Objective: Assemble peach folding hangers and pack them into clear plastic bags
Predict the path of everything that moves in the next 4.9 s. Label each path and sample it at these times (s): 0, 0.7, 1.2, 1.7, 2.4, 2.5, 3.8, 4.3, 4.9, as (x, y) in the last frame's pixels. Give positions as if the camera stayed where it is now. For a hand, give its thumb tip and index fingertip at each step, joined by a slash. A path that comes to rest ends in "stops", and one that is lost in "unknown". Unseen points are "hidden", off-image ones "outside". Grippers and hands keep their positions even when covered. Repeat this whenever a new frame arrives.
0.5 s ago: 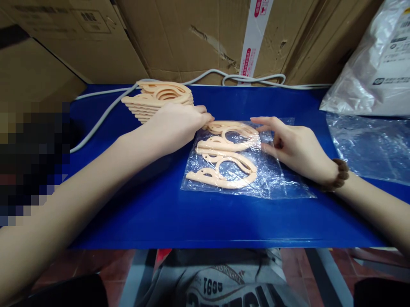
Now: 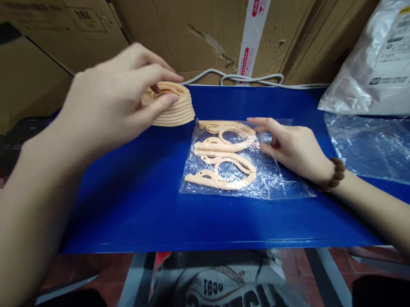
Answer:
peach folding hanger: (165, 90) (159, 93) (158, 93) (169, 92) (242, 157) (241, 157) (243, 153) (316, 138) (266, 169)
left hand: (176, 92)/(180, 79) (165, 108)/(152, 74) (161, 105)/(152, 76) (182, 124)/(160, 62) (238, 189)/(240, 124) (238, 187)/(240, 124) (240, 176)/(254, 118) (186, 185)/(210, 129) (188, 181)/(210, 130)
right hand: (258, 141)/(248, 119) (260, 142)/(251, 115) (268, 137)/(257, 114) (297, 126)/(275, 102) (264, 148)/(253, 114) (263, 147)/(253, 114) (248, 174)/(241, 129) (315, 145)/(307, 117) (276, 184)/(267, 154)

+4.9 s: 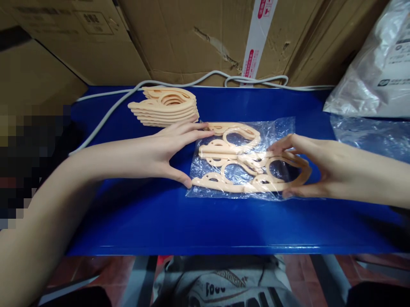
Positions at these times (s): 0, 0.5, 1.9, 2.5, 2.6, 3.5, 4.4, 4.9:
peach folding hanger: (272, 172) (251, 173) (230, 172) stops
peach folding hanger: (165, 97) (165, 97) (165, 97) (165, 97) (165, 97) (165, 98) (214, 119) (245, 150)
left hand: (193, 184)/(215, 132) (195, 177)/(213, 127) (196, 176)/(214, 131) (196, 176)/(215, 132) (194, 175)/(214, 131) (172, 118)/(160, 81) (220, 148)/(203, 77) (241, 177)/(251, 116)
right hand: (283, 188)/(273, 157) (279, 185)/(265, 138) (264, 184)/(245, 142) (263, 181)/(245, 141) (263, 181)/(245, 141) (281, 153)/(265, 120) (296, 130)/(283, 108) (275, 150)/(269, 119)

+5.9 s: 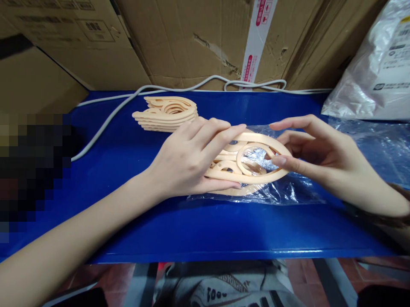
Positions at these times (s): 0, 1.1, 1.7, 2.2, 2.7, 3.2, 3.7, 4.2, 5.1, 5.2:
clear plastic bag of peach hangers: (258, 169) (258, 169) (258, 169) (258, 169) (251, 166) stops
peach folding hanger: (245, 158) (245, 157) (245, 157) (253, 160) (334, 144) (273, 155) (248, 155) (236, 154) (228, 153) (229, 154)
left hand: (240, 185)/(246, 127) (238, 182)/(242, 125) (240, 182)/(244, 126) (249, 192)/(253, 123) (220, 147)/(226, 119) (220, 148)/(224, 125) (229, 170)/(228, 137) (228, 171)/(227, 139) (233, 174)/(232, 140) (236, 177)/(238, 139)
right hand: (275, 161)/(268, 129) (275, 158)/(271, 133) (274, 164)/(269, 125) (265, 183)/(259, 127) (327, 155)/(310, 120) (285, 170)/(268, 130) (280, 172)/(263, 130) (276, 160)/(263, 130) (259, 159)/(257, 127) (265, 157)/(262, 122)

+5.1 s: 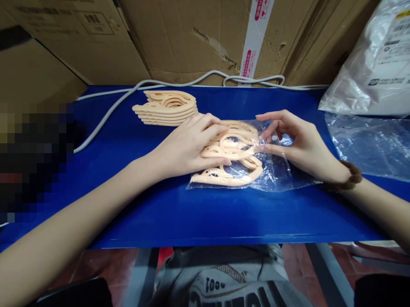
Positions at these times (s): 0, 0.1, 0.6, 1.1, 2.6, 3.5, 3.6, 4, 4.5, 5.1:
clear plastic bag of peach hangers: (248, 156) (249, 157) (262, 158) (244, 154) (240, 161) (239, 112) (238, 106) (235, 97) (234, 101) (229, 97)
left hand: (232, 165)/(231, 134) (235, 168)/(237, 132) (268, 194)/(266, 151) (273, 188)/(268, 165) (243, 191)/(252, 156) (246, 131)/(254, 111) (243, 123)/(253, 103) (240, 115)/(249, 91) (241, 120)/(249, 99) (236, 112)/(242, 93)
right hand: (257, 150)/(256, 120) (262, 148)/(260, 115) (276, 137)/(274, 114) (281, 130)/(273, 98) (250, 168)/(236, 140) (290, 118)/(283, 120) (289, 119)/(282, 123) (287, 121)/(280, 127) (246, 94)/(244, 86) (231, 83)/(235, 75)

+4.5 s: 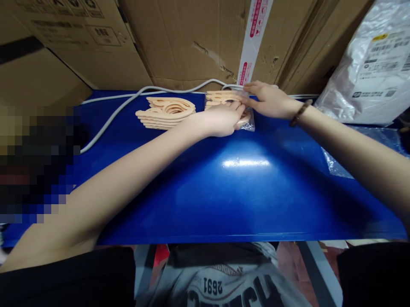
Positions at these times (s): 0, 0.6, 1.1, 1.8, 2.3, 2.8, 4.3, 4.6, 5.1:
clear plastic bag: (362, 153) (362, 153) (362, 153) (310, 177) (241, 170) (244, 167) (243, 170) stops
left hand: (237, 126)/(244, 106) (232, 118)/(238, 101) (234, 118)/(240, 99) (242, 159)/(248, 134) (211, 162)/(216, 141) (212, 171)/(215, 141) (197, 201)/(203, 136) (199, 201)/(203, 136) (203, 159)/(198, 99)
right hand: (242, 102)/(240, 94) (229, 90)/(233, 83) (265, 90)/(263, 89) (275, 182)/(262, 152) (232, 202)/(214, 162) (252, 174)/(236, 146) (263, 191)/(242, 143) (264, 192)/(244, 142) (277, 178)/(259, 146)

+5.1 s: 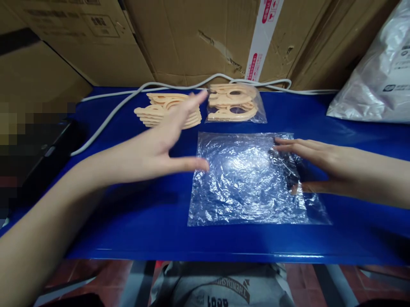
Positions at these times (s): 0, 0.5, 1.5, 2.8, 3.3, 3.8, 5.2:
clear plastic bag: (253, 179) (243, 177) (241, 184) (241, 184) (241, 184) (241, 178) (241, 179)
peach folding hanger: (166, 103) (170, 104) (251, 139) (249, 159) (279, 155) (307, 151) (233, 153)
left hand: (207, 165)/(202, 94) (178, 114)/(167, 77) (235, 168)/(244, 112) (242, 186)/(252, 133) (234, 165)/(245, 116) (190, 159)/(192, 146) (206, 164)/(202, 136)
right hand: (291, 185)/(271, 148) (282, 187)/(274, 153) (294, 141)/(279, 120) (267, 179)/(262, 126) unknown

